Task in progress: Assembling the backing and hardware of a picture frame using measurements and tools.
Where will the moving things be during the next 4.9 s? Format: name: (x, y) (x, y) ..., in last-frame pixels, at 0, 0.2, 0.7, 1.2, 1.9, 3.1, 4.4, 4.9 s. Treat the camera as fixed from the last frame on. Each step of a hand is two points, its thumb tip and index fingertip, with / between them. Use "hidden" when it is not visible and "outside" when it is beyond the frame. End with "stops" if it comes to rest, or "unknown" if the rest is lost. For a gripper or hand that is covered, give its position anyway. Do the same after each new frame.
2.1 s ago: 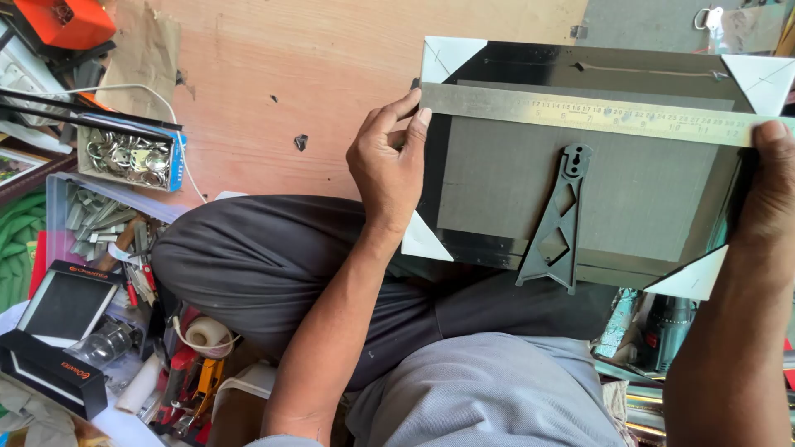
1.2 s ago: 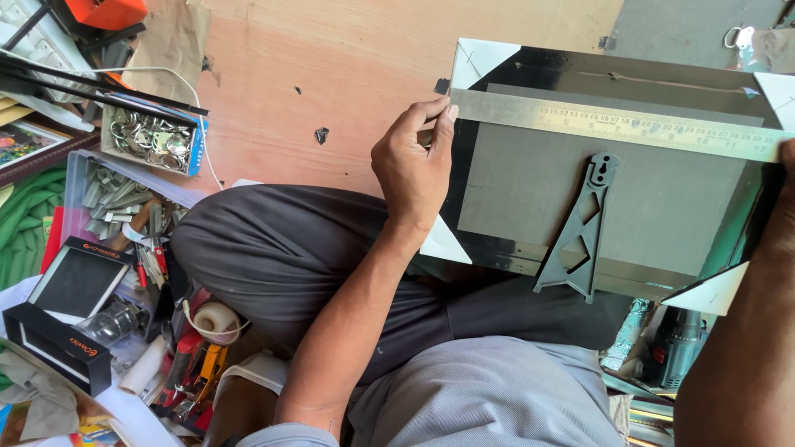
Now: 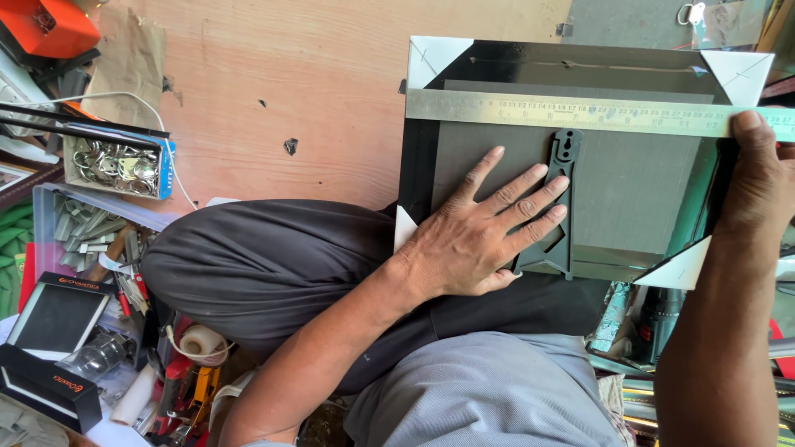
steel ruler: (605, 114) (606, 112) (596, 112) (607, 109) (604, 113) (614, 116) (652, 116) (655, 121)
left hand: (517, 282)/(562, 212) (516, 282)/(563, 212) (515, 282)/(565, 216) (511, 278)/(561, 211) (511, 280)/(558, 201) (505, 288)/(554, 201) (510, 284)/(566, 193) (512, 283)/(567, 193)
right hand: (740, 123)/(736, 116) (738, 119)/(744, 118) (710, 105)/(695, 85) (741, 119)/(737, 121) (740, 124)/(733, 118) (747, 122)/(758, 116) (782, 119)/(766, 117) outside

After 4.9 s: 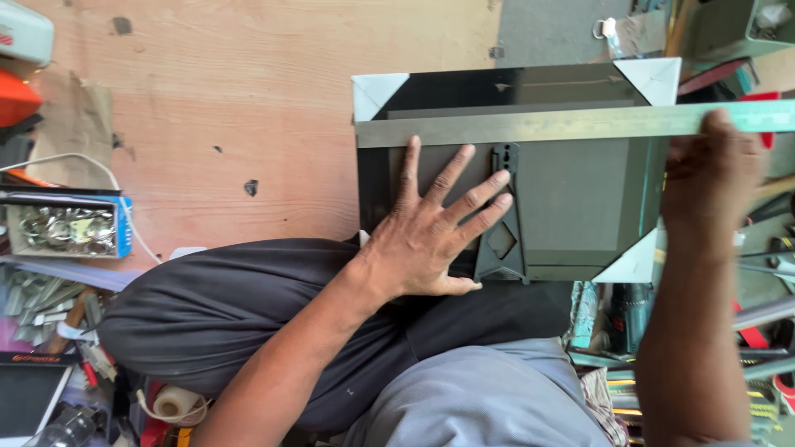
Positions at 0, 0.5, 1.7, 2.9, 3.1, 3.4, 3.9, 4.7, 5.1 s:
black picture frame with white corners: (512, 174) (513, 180) (526, 178) (513, 168) (509, 161) stops
steel ruler: (584, 124) hidden (650, 37) stops
black tape roll: (718, 79) (718, 79) (718, 79) (718, 79) (712, 95) outside outside outside outside
left hand: (474, 292)/(510, 201) (475, 291)/(511, 201) (475, 290)/(514, 199) (476, 285)/(518, 197) stops
right hand: (729, 118)/(719, 139) outside/(782, 4) (727, 135)/(728, 128) (706, 121)/(728, 105) (686, 109)/(704, 78) outside outside outside outside

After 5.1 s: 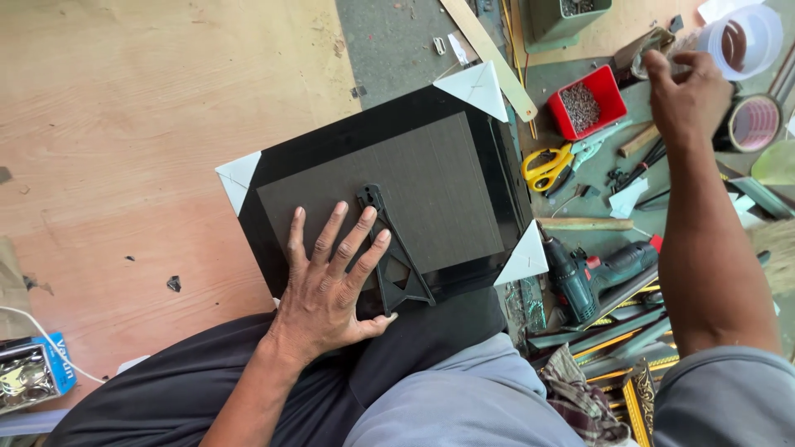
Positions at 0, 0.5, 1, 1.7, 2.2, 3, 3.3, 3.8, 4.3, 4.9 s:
black picture frame with white corners: (379, 199) (377, 207) (379, 205) (398, 213) (377, 219) (380, 206) (384, 212) (375, 212) stops
black plastic easel stand: (391, 251) (388, 254) (388, 250) (391, 251) (382, 264) (388, 254) (389, 253) (385, 250) (388, 254) (389, 255)
small dark rectangular container: (643, 53) (622, 26) (603, 32) stops
red tub of screws: (586, 104) (586, 104) (586, 104) hidden hidden (553, 122) stops
left hand: (392, 322)/(391, 238) (391, 326)/(390, 242) (391, 321)/(389, 239) (398, 324)/(386, 240) (390, 333)/(377, 250) (390, 325)/(384, 241) (397, 330)/(384, 242) (393, 324)/(379, 238) (396, 325)/(387, 240) (393, 328)/(385, 243)
right hand: (654, 66)/(677, 61) (632, 42)/(654, 20) (617, 82)/(636, 69) unknown

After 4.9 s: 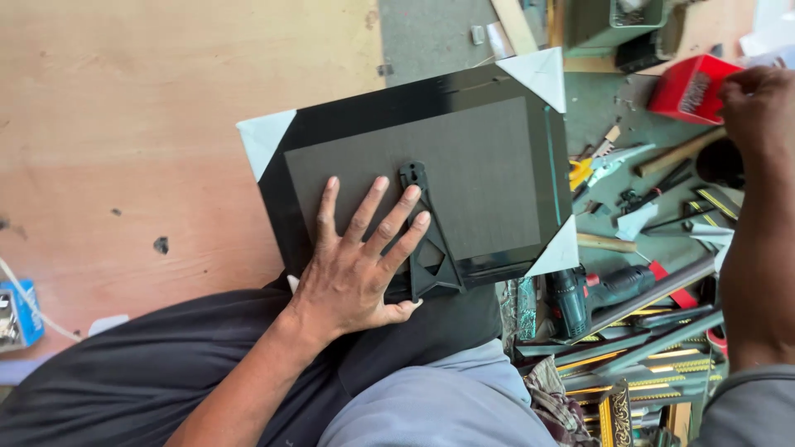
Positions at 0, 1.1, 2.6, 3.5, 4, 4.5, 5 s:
black picture frame with white corners: (410, 186) (424, 190) (416, 186) (409, 180) (427, 187) (417, 191) (422, 181)
wooden-handled hammer: (601, 243) (601, 243) (601, 243) (640, 190) (566, 169) (480, 193) (599, 231)
right hand: (733, 88)/(724, 83) (649, 113)/(641, 115) (557, 80)/(549, 74) (630, 214)/(637, 201) (571, 232)/(551, 192) (554, 230)/(539, 193) (582, 259)/(588, 243)

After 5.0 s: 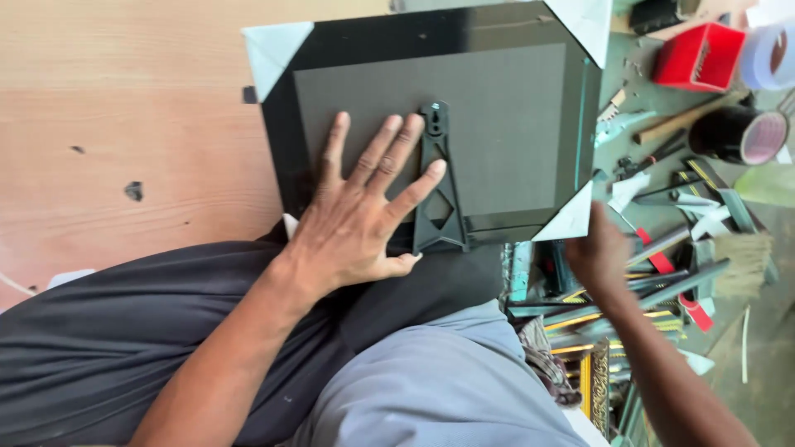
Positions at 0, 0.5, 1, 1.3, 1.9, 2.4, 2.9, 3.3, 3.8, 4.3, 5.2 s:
black picture frame with white corners: (435, 130) (430, 127) (429, 119) (430, 113) (430, 111) (428, 117) (433, 114) (441, 116) (444, 124) (439, 135) (436, 118)
wooden-handled hammer: (599, 199) (543, 250) stops
yellow-handled scissors and pliers bunch: (614, 124) (614, 124) (611, 117) (608, 144) (602, 151) (606, 147) (606, 140) (602, 130) (636, 125) (591, 41) (584, 16)
right hand: (573, 229)/(580, 213) (652, 138)/(653, 134) (574, 110)/(599, 112) (589, 135)/(604, 131) (575, 143)/(639, 129) (582, 154)/(635, 137) (586, 137)/(622, 129) (579, 126)/(590, 141) (621, 121)/(620, 118) (574, 48)/(590, 33) (654, 63)/(649, 56)

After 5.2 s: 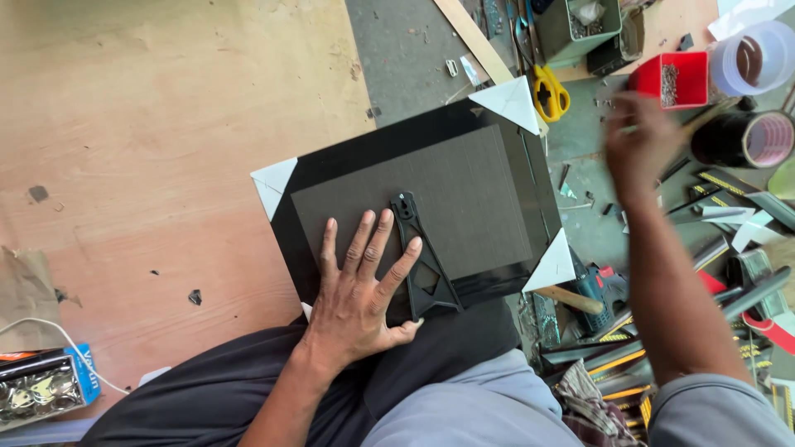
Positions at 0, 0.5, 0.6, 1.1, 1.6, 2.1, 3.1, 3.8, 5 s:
wooden-handled hammer: (566, 298) (566, 298) (566, 298) (566, 298) (566, 298) (566, 298) (566, 298) (541, 295) (477, 225)
right hand: (626, 109)/(618, 104) (667, 97)/(673, 82) (668, 99)/(675, 87) (700, 86)/(693, 80) (680, 112)/(660, 115) (409, 207)/(409, 205) (413, 210)/(420, 207) (541, 302)/(544, 288) (536, 263)/(518, 228)

